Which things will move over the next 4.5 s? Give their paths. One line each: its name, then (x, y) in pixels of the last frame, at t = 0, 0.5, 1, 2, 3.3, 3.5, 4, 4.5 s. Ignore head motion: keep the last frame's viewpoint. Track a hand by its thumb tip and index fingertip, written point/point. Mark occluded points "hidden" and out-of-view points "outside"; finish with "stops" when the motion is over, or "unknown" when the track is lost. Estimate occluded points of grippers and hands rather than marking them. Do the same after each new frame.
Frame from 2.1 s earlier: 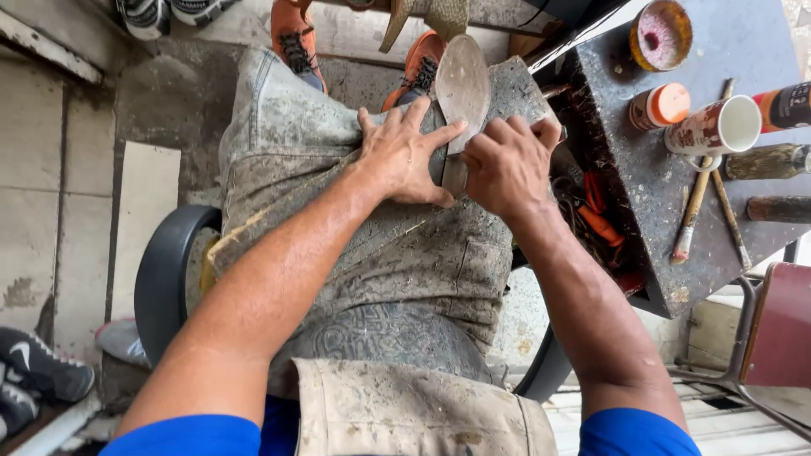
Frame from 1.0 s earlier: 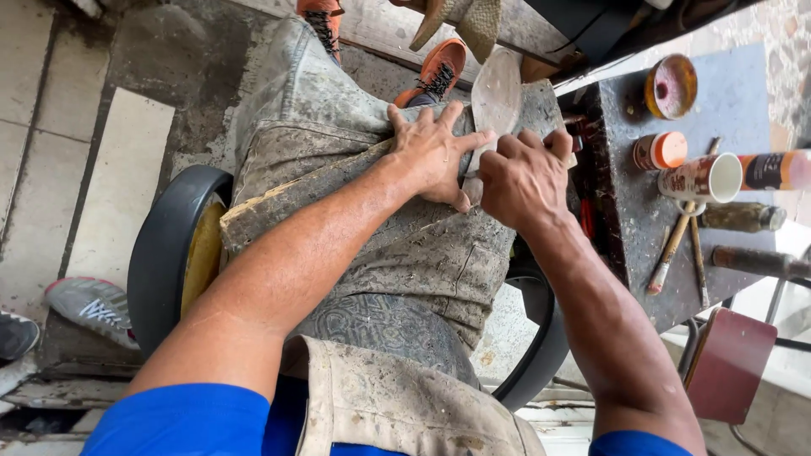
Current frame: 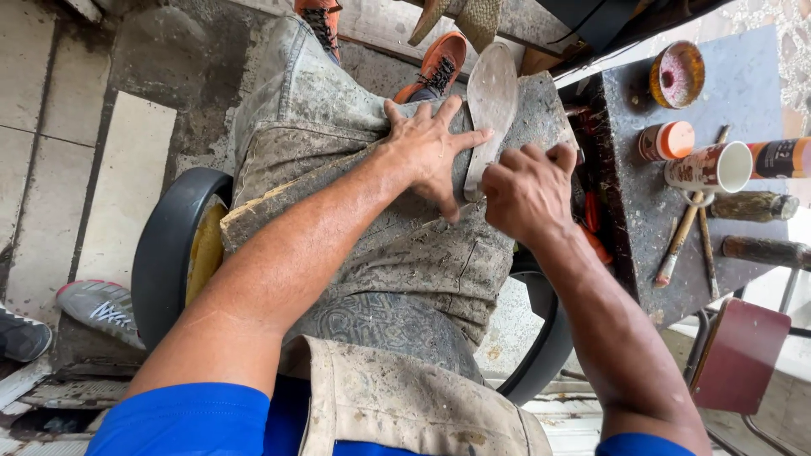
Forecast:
tan shoe sole: (488, 117) (475, 125) (430, 150) (496, 157) (487, 140) (489, 141) (486, 141) (486, 127)
small cobbler's knife: (479, 187) (535, 234) (553, 195) (518, 232) (506, 163) (509, 166) (481, 209) (505, 176)
left hand: (459, 224)/(485, 134) (434, 215)/(473, 141) (474, 195)/(456, 150) (514, 232)/(522, 194) (460, 201)/(483, 131) (456, 205)/(481, 139) (450, 209)/(475, 139) (504, 212)/(479, 134)
right hand: (496, 185)/(497, 193) (531, 235)/(536, 231) (551, 204)/(555, 190) (510, 238)/(507, 225) (505, 154)/(519, 160) (507, 162)/(526, 165) (488, 201)/(496, 212) (509, 173)/(520, 182)

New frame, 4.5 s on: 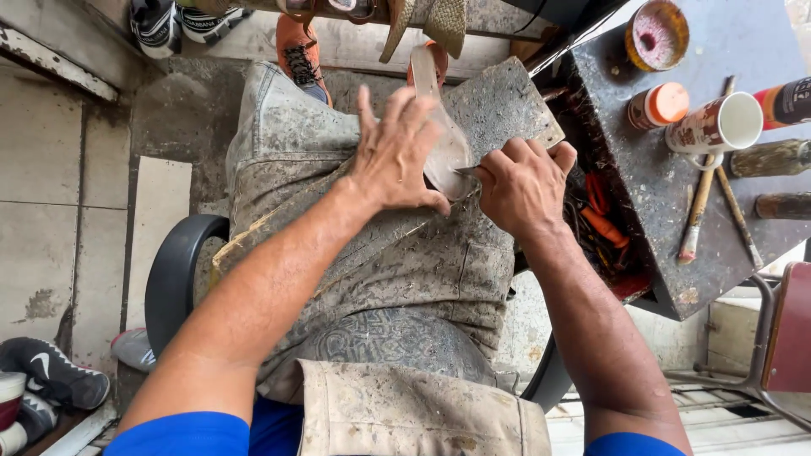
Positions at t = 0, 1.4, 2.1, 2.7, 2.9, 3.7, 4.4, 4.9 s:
tan shoe sole: (437, 127) (400, 151) (396, 158) (393, 167) (397, 172) (398, 181) (400, 187) (424, 175)
small cobbler's knife: (473, 171) (477, 180) (480, 171) (475, 167) (479, 168) (459, 190) (472, 175) (479, 128)
left hand: (468, 208)/(437, 134) (461, 196)/(441, 146) (468, 197)/(437, 146) (459, 205)/(432, 144) (460, 206)/(432, 144) (446, 211)/(427, 145) (446, 213)/(426, 143) (440, 189)/(416, 126)
right hand: (476, 167)/(489, 174) (473, 173)/(493, 185) (484, 163)/(500, 172) (487, 163)/(498, 176) (490, 162)/(500, 173) (472, 188)/(479, 197) (490, 177)/(496, 183) (485, 125)/(495, 126)

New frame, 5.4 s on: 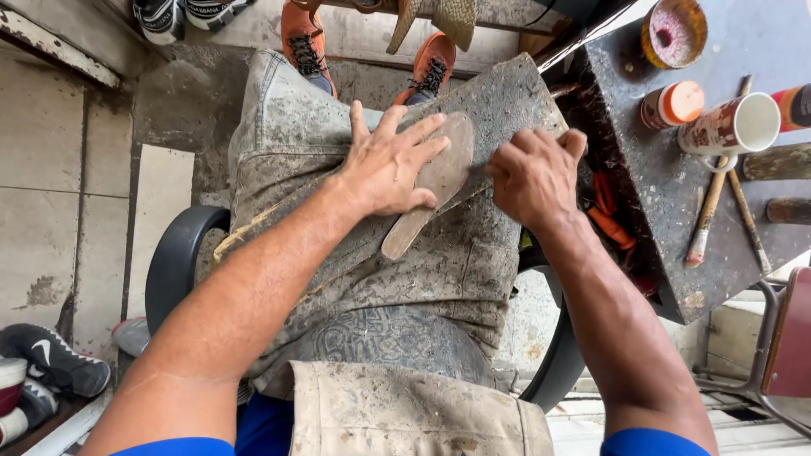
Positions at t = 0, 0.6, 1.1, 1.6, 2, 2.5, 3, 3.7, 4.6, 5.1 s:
small cobbler's knife: (487, 168) (472, 183) (474, 135) (447, 142) (452, 119) (432, 184) (445, 170) (457, 122) (475, 146) (455, 193)
left hand: (435, 202)/(445, 143) (431, 211)/(444, 143) (426, 239)/(433, 108) (426, 239)/(422, 99) (424, 239)/(420, 101) (424, 239)/(424, 104) (424, 238)/(424, 103) (423, 240)/(427, 108) (422, 247)/(434, 138) (418, 245)/(434, 139)
right hand: (488, 158)/(501, 168) (480, 176)/(492, 187) (485, 133)/(495, 141) (455, 143)/(467, 143) (463, 120)/(475, 121) (439, 174)/(447, 184) (453, 167)/(461, 169) (469, 121)/(477, 126) (490, 145)/(494, 148) (461, 194)/(470, 201)

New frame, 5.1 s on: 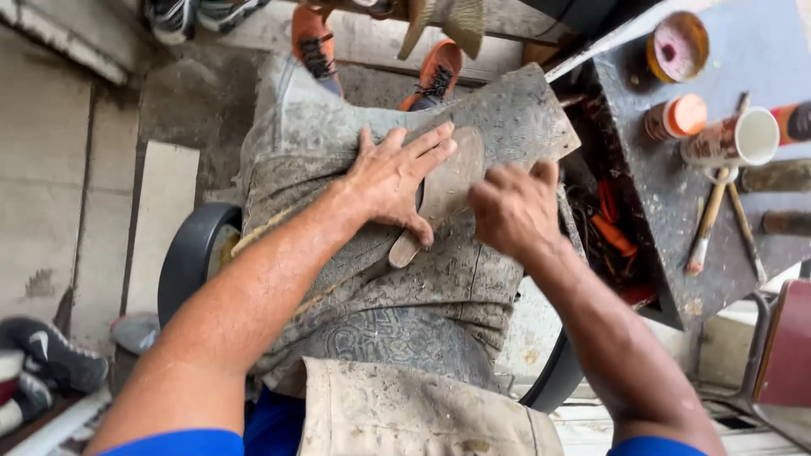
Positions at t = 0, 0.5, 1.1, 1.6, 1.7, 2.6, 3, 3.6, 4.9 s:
small cobbler's knife: (469, 199) (493, 231) (507, 223) (513, 213) (515, 213) (481, 167) (437, 213) (443, 214) (438, 234)
left hand: (434, 250)/(451, 146) (448, 249)/(464, 127) (482, 199)/(500, 174) (439, 222)/(435, 191) (435, 214)/(433, 194) (421, 237)/(417, 227) (427, 242)/(412, 216) (424, 243)/(410, 212) (419, 239)/(407, 202)
right hand: (475, 201)/(484, 207) (491, 228)/(495, 227) (505, 232)/(504, 221) (516, 226)/(514, 213) (517, 226)/(517, 214) (487, 165)/(500, 166) (452, 205)/(452, 213) (461, 209)/(460, 217) (447, 227)/(454, 233)

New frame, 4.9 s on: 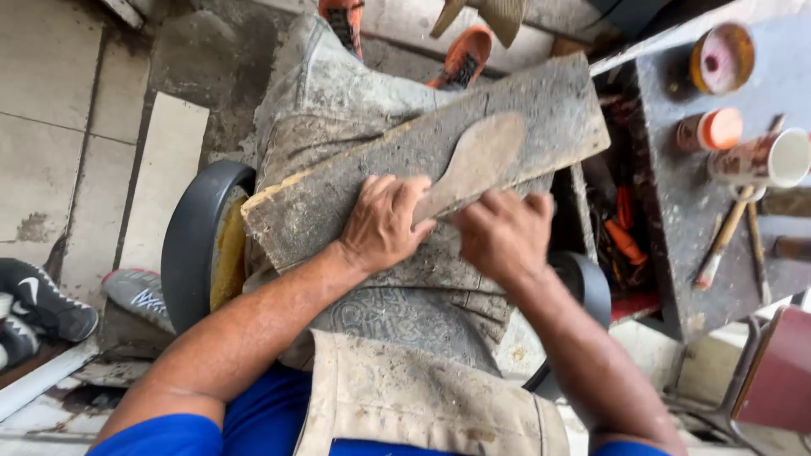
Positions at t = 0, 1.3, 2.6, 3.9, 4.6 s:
tan shoe sole: (466, 171) (497, 125) (497, 128) (507, 135) (510, 138)
small cobbler's knife: (452, 220) (477, 177) (504, 148) (553, 212) (580, 214)
left hand: (433, 224)/(427, 184) (474, 223)/(483, 96) (467, 221)/(480, 93) (458, 178)/(480, 123) (497, 228)/(506, 167)
right hand: (463, 215)/(469, 221) (494, 174)/(497, 179) (488, 136)/(525, 157) (561, 210)/(556, 209) (583, 218)/(586, 213)

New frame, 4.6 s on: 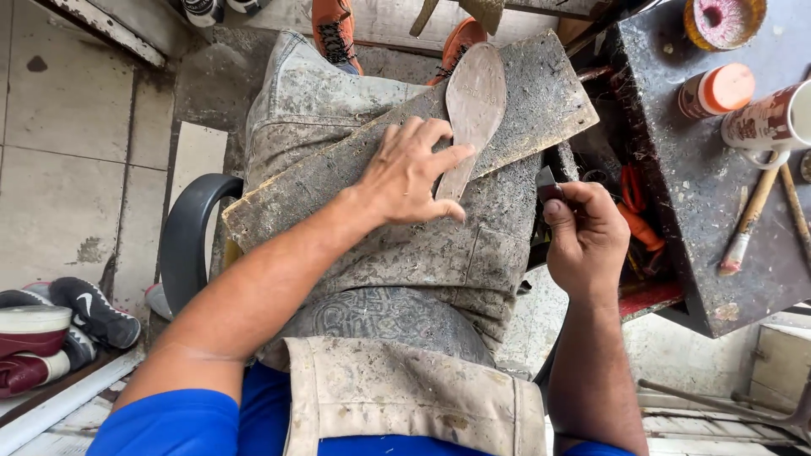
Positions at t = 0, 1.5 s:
tan shoe sole: (471, 120) (443, 153)
left hand: (466, 215)/(470, 151) (389, 181)/(391, 167)
right hand: (553, 197)/(555, 192) (541, 199)/(539, 194)

